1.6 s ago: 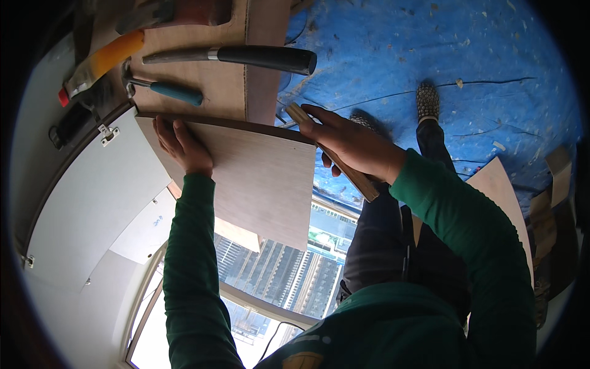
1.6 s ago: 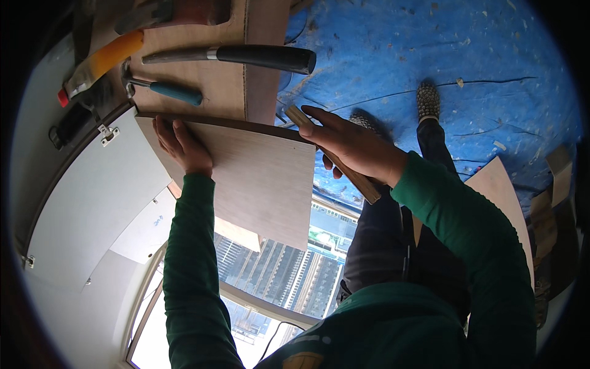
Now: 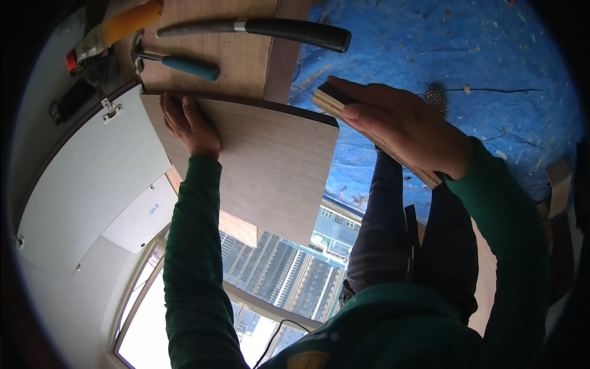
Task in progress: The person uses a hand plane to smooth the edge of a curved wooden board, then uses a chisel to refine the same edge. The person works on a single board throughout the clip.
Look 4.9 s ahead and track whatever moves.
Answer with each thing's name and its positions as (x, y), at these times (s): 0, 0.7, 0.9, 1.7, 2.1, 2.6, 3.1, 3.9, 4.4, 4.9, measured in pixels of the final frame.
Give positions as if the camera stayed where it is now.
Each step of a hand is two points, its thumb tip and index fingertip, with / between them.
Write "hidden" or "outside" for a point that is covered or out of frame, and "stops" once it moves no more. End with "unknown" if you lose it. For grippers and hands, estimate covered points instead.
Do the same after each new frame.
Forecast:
wooden sanding block: (378, 138) (364, 125) (370, 133) (354, 114) (371, 155) (380, 141) (378, 151) (389, 161) (384, 151) (387, 156)
left hand: (184, 98)/(167, 92) (185, 95)/(167, 90) (186, 96)/(167, 90) (184, 97)/(166, 90) (184, 96)/(166, 90) (177, 99)/(163, 92) (173, 102)/(162, 94) (192, 93)/(170, 88) (198, 90)/(170, 86) (198, 89)/(171, 85)
right hand: (347, 121)/(327, 83) (329, 114)/(315, 86) (338, 116)/(327, 94) (319, 85)/(323, 76) (333, 143)/(340, 107) (391, 103)/(344, 101) (375, 109)/(342, 100) (363, 123)/(362, 114) (348, 110)/(357, 115) (343, 106)/(357, 128)

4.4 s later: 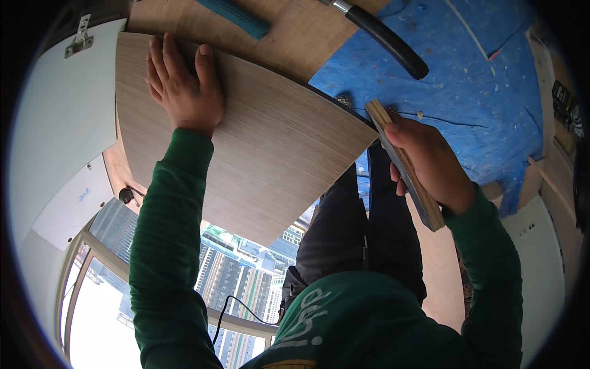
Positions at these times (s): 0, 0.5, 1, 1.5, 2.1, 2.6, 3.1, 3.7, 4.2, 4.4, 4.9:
wooden sanding block: (406, 165) (411, 170) (392, 142) (389, 137) (390, 125) (352, 128) (359, 161) (360, 131) (385, 146) (382, 146) (368, 140)
left hand: (208, 48)/(166, 34) (209, 47)/(168, 33) (209, 47)/(169, 33) (209, 46)/(168, 33) (197, 53)/(163, 39) (170, 57)/(150, 40) (166, 57)/(147, 41) (163, 57)/(145, 42) (164, 57)/(147, 41) (169, 55)/(150, 40) (180, 55)/(154, 39)
right hand: (393, 126)/(377, 129) (385, 120)/(380, 141) (375, 108)/(371, 129) (372, 105)/(366, 124) (380, 87)/(365, 97) (357, 93)/(324, 83) (365, 144)/(337, 107) (381, 116)/(353, 87) (382, 130)/(361, 96) (370, 137)/(361, 99) (356, 125)/(337, 97)

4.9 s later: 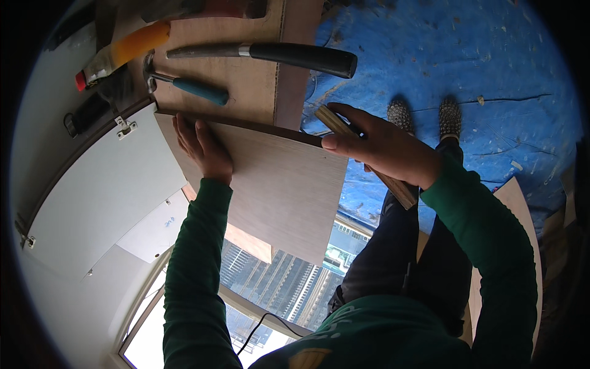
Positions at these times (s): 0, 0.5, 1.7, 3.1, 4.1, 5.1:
wooden sanding block: (367, 157) (393, 163) (402, 163) (405, 167) (378, 177) (386, 177)
right hand: (326, 149)/(333, 118) (365, 143)/(352, 109) (374, 152)/(353, 120) (383, 177)/(361, 117) (341, 147)/(342, 131) (340, 146)/(339, 154)

